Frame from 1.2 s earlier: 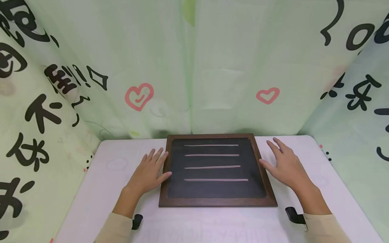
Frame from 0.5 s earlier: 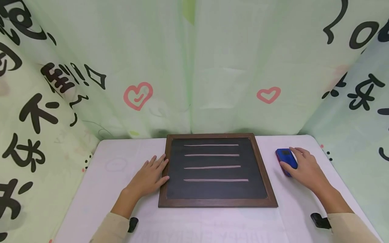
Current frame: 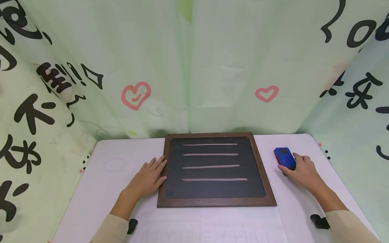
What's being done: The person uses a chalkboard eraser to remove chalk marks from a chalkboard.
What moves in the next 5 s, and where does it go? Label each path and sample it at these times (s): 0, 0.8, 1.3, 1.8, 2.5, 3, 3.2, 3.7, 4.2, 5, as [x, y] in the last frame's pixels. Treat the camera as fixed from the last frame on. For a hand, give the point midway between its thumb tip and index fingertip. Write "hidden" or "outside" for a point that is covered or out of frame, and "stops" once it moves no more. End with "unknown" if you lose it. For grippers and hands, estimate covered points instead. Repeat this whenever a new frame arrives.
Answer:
blue chalkboard eraser: [286, 160] [285, 159] [286, 158] [282, 151] [264, 142] [254, 142] [251, 142] [244, 142] [236, 142] [224, 142]
right hand: [290, 159] [290, 162] [292, 161] [288, 153] [270, 142] [261, 140] [258, 140] [251, 140] [243, 141] [230, 141]

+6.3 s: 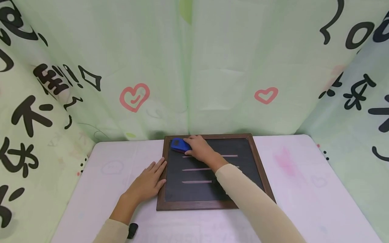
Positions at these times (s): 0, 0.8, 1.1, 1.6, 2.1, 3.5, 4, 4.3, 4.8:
blue chalkboard eraser: [182, 145] [180, 145] [192, 145] [218, 144] [236, 144] [205, 144] [184, 144] [179, 144] [181, 147]
right hand: [190, 145] [190, 146] [200, 145] [225, 144] [243, 143] [212, 144] [191, 143] [187, 143] [190, 145]

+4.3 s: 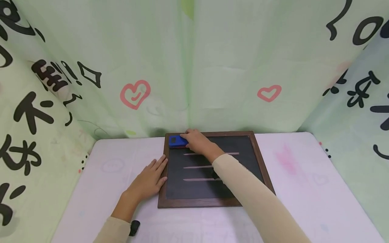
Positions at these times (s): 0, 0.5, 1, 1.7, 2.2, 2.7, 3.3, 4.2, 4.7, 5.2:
blue chalkboard eraser: [181, 141] [183, 144] [200, 143] [225, 143] [238, 141] [239, 144] [240, 153] [225, 154] [205, 153] [187, 152]
right hand: [188, 141] [191, 142] [207, 142] [232, 141] [245, 141] [246, 144] [246, 152] [231, 152] [211, 151] [194, 151]

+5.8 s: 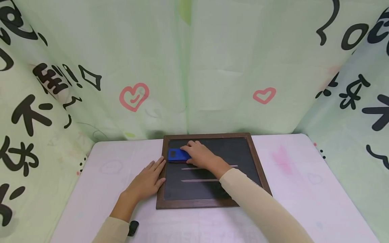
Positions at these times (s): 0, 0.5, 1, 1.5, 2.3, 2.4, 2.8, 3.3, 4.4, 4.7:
blue chalkboard eraser: [181, 155] [197, 155] [221, 154] [238, 152] [224, 152] [219, 151] [198, 150] [180, 147] [179, 156] [186, 157]
right hand: [188, 154] [205, 153] [228, 153] [244, 152] [230, 151] [225, 151] [205, 149] [188, 146] [188, 155] [194, 155]

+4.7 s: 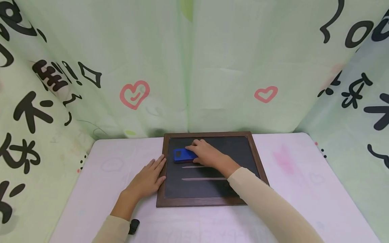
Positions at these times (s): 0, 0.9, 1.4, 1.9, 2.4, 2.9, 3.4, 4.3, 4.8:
blue chalkboard eraser: [186, 155] [221, 155] [237, 155] [240, 158] [239, 163] [228, 165] [208, 165] [179, 161] [184, 163]
right hand: [194, 154] [228, 154] [243, 154] [247, 158] [245, 163] [234, 164] [215, 163] [187, 160] [193, 161]

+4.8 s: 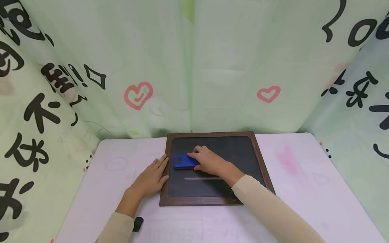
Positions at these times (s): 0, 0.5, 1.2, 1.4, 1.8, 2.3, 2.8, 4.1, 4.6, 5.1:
blue chalkboard eraser: [187, 162] [208, 163] [240, 164] [244, 163] [242, 162] [218, 161] [197, 157] [182, 161] [194, 162] [216, 160]
right hand: [196, 160] [216, 162] [247, 162] [250, 162] [247, 161] [225, 159] [203, 156] [190, 160] [203, 160] [224, 158]

